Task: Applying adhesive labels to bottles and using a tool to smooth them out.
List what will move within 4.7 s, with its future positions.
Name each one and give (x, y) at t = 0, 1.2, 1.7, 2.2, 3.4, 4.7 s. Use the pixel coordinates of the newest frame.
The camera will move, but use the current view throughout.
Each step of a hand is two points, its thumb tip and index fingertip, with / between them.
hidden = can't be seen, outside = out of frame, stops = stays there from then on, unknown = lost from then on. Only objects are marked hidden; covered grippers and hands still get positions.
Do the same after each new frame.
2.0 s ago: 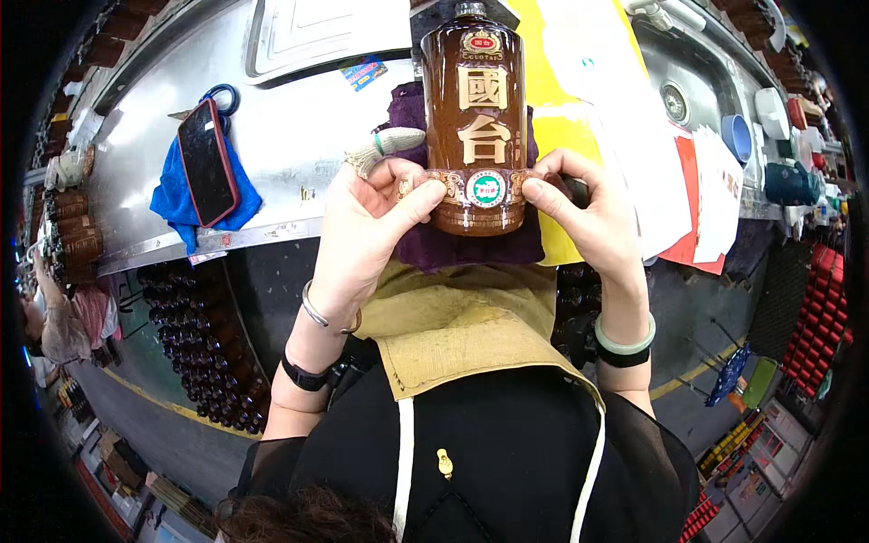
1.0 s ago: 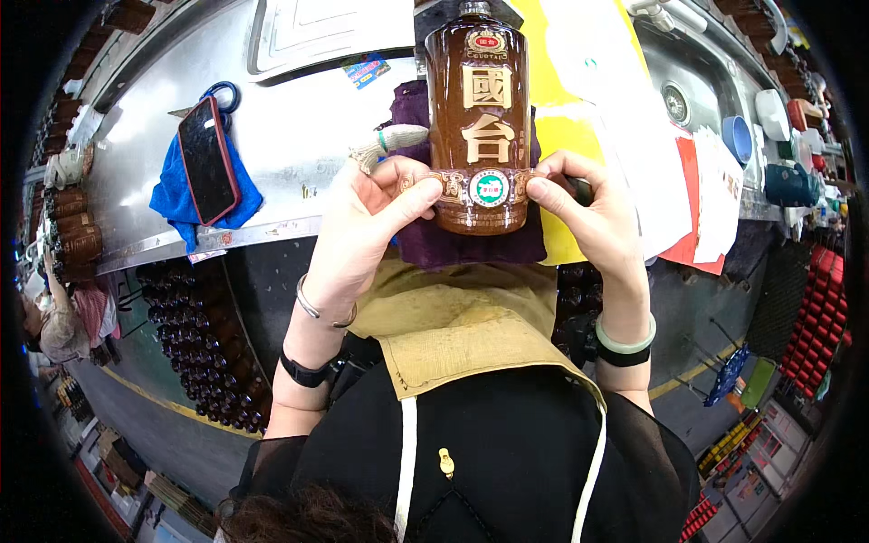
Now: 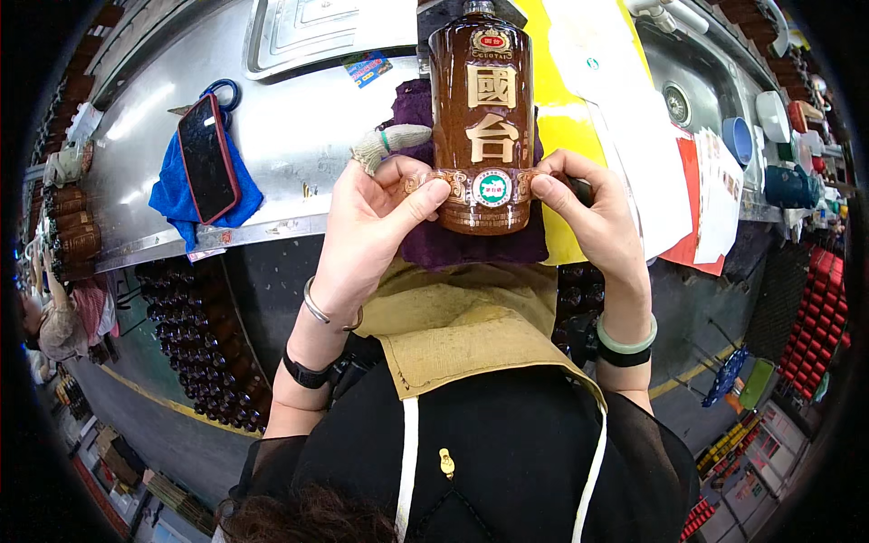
gold label strip with green emblem: (493, 187) (526, 169) (489, 188) (491, 189) (484, 189) (483, 187)
dark green scraper card: (581, 191) (559, 191) (576, 203) (571, 191) (560, 199) (568, 178)
left hand: (441, 186)/(415, 158) (497, 279)/(473, 190) (464, 227)/(442, 169) (461, 225)/(445, 173) (461, 214)/(456, 170) (457, 208)/(426, 127)
right hand: (529, 183)/(531, 189) (484, 225)/(532, 124) (502, 221)/(536, 131) (494, 185)/(527, 132) (494, 188)/(532, 122) (570, 170)/(571, 143)

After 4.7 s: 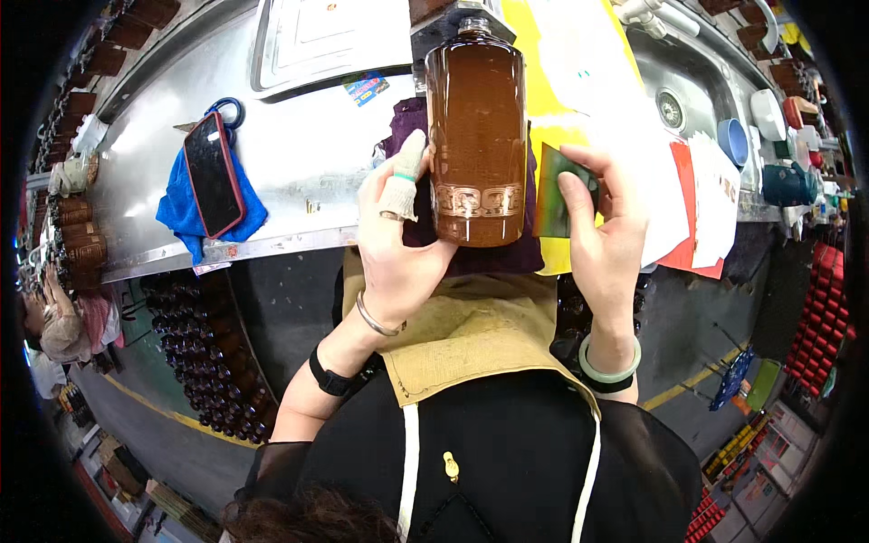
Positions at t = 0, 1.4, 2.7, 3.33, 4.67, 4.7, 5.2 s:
gold label strip with green emblem: (478, 201) (467, 197) (492, 199) (500, 202) (480, 207) (495, 201) (492, 201)
dark green scraper card: (559, 190) (511, 252) (558, 206) (548, 210) (476, 181) (495, 154) (484, 215)
left hand: (454, 222)/(422, 146) (460, 221)/(419, 143) (500, 215)/(419, 124) (476, 191)/(426, 122) (482, 224)/(412, 142) (485, 225)/(411, 141) (476, 225)/(412, 141)
right hand: (560, 182)/(561, 156) (525, 288)/(514, 274) (572, 198)/(572, 166) (554, 197)/(563, 168) (501, 228)/(482, 200) (516, 198)/(498, 166) (480, 253)/(456, 232)

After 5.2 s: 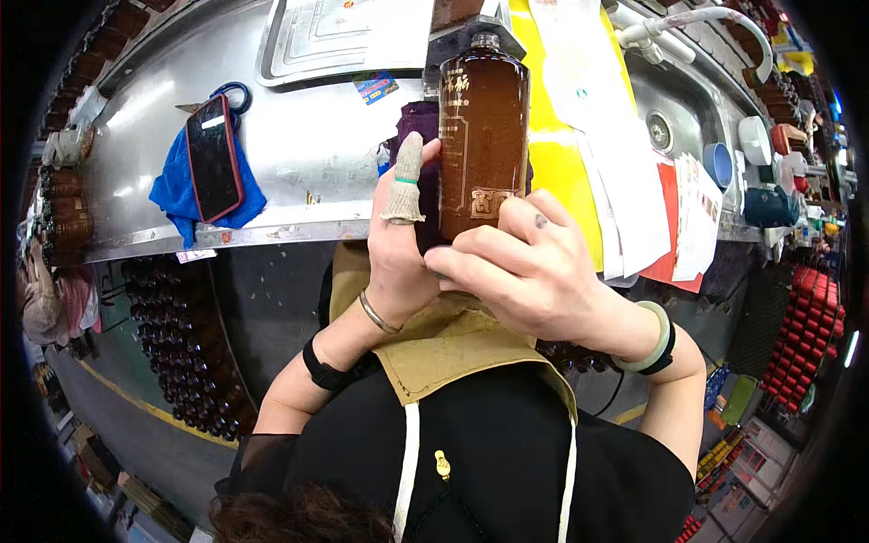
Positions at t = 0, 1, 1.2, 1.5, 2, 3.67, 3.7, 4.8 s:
brown glass bottle with gold characters: (485, 138) (477, 139) (475, 141) (471, 123) (476, 137) stops
gold label strip with green emblem: (489, 204) (488, 201) (495, 200) (476, 209) (492, 204) (467, 202) (471, 199) (492, 203)
dark green scraper card: (486, 214) (459, 317) (525, 99) (444, 179) (533, 76) (520, 220) (515, 222) (456, 268)
left hand: (471, 227)/(418, 141) (455, 229)/(431, 149) (463, 228)/(429, 143) (443, 231)/(418, 147) (442, 224)/(428, 145) (445, 223)/(432, 152) (444, 225)/(434, 154) (458, 231)/(424, 152)
right hand: (479, 251)/(458, 229) (473, 272)/(457, 262) (529, 115)/(532, 92) (475, 174)/(475, 147) (530, 102)/(533, 84) (519, 266)/(505, 259) (516, 263)/(503, 258) (500, 250)/(488, 242)

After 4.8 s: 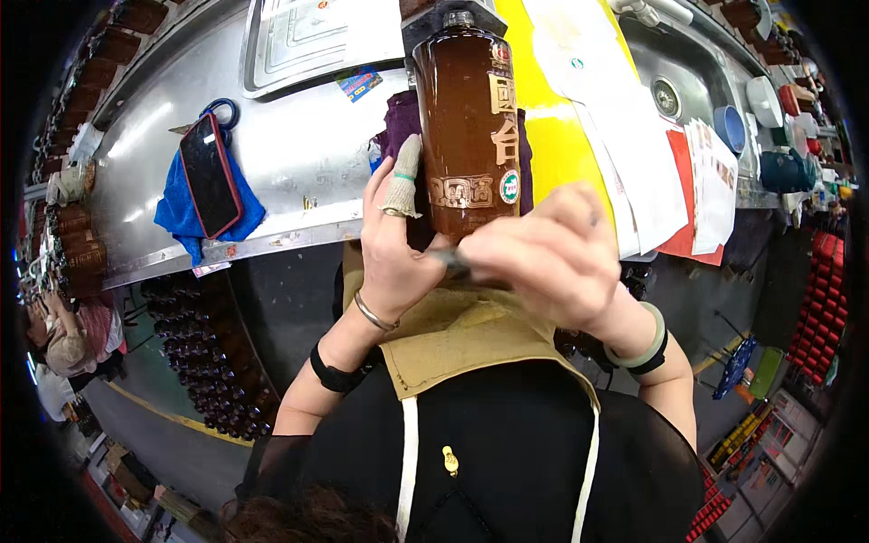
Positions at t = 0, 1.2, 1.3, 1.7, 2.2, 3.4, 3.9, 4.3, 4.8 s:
brown glass bottle with gold characters: (467, 126) (467, 125) (467, 125) (466, 125) (463, 124) (422, 117) (461, 113) (469, 121) (462, 122)
gold label strip with green emblem: (494, 189) (470, 192) (469, 192) (467, 188) (463, 189) (433, 174) (473, 177) (476, 188) (467, 187)
dark green scraper card: (455, 263) (546, 221) (524, 234) (553, 226) (567, 216) hidden (476, 213) (495, 218) (526, 123)
left hand: (462, 221)/(416, 143) (440, 227)/(449, 208) (441, 227)/(445, 206) (477, 247)/(465, 199) (455, 236)/(462, 210) (439, 191)/(381, 128) (470, 207)/(411, 126) (479, 210)/(415, 135) (467, 212)/(410, 134)
right hand: (502, 240)/(486, 234) (553, 208)/(570, 177) (536, 221)/(549, 199) (561, 211)/(571, 194) (573, 212)/(593, 181) (466, 179)/(488, 176) (519, 247)/(505, 224) (512, 265)/(485, 243) (520, 173)/(513, 147)

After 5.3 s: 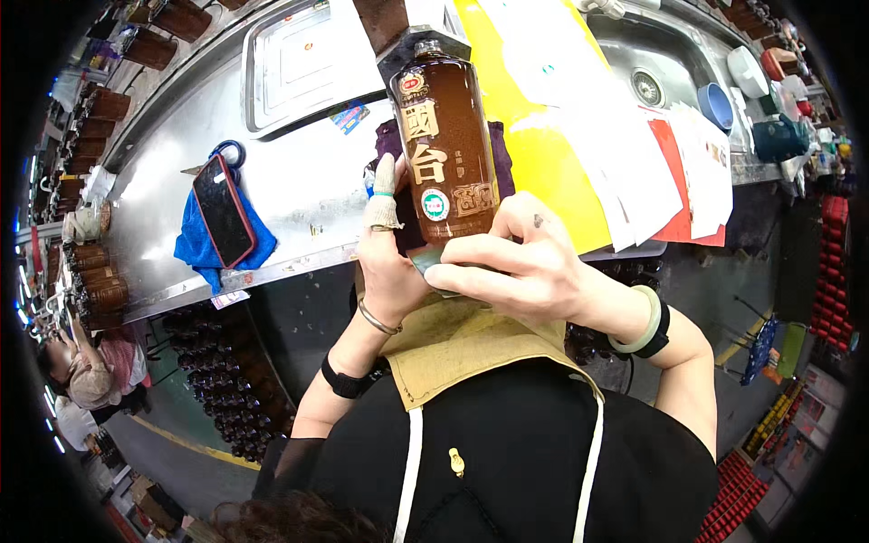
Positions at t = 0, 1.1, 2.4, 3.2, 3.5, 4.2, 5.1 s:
gold label strip with green emblem: (440, 204) (432, 203) (447, 206) (461, 202) (449, 205) (438, 203) (470, 200)
dark green scraper card: (430, 262) (474, 195) (534, 167) (537, 167) (534, 177) (517, 210) (555, 191)
left hand: (456, 226)/(390, 158) (445, 228)/(403, 157) (426, 237)/(414, 184) (432, 233)/(448, 196) (448, 232)/(489, 198) (447, 225)/(410, 158) (434, 236)/(458, 185)
right hand: (471, 244)/(456, 235) (489, 249)/(464, 238) (549, 163)/(543, 126) (496, 174)/(516, 150) (548, 158)/(537, 132) (513, 199)/(524, 173) (562, 178)/(571, 153)

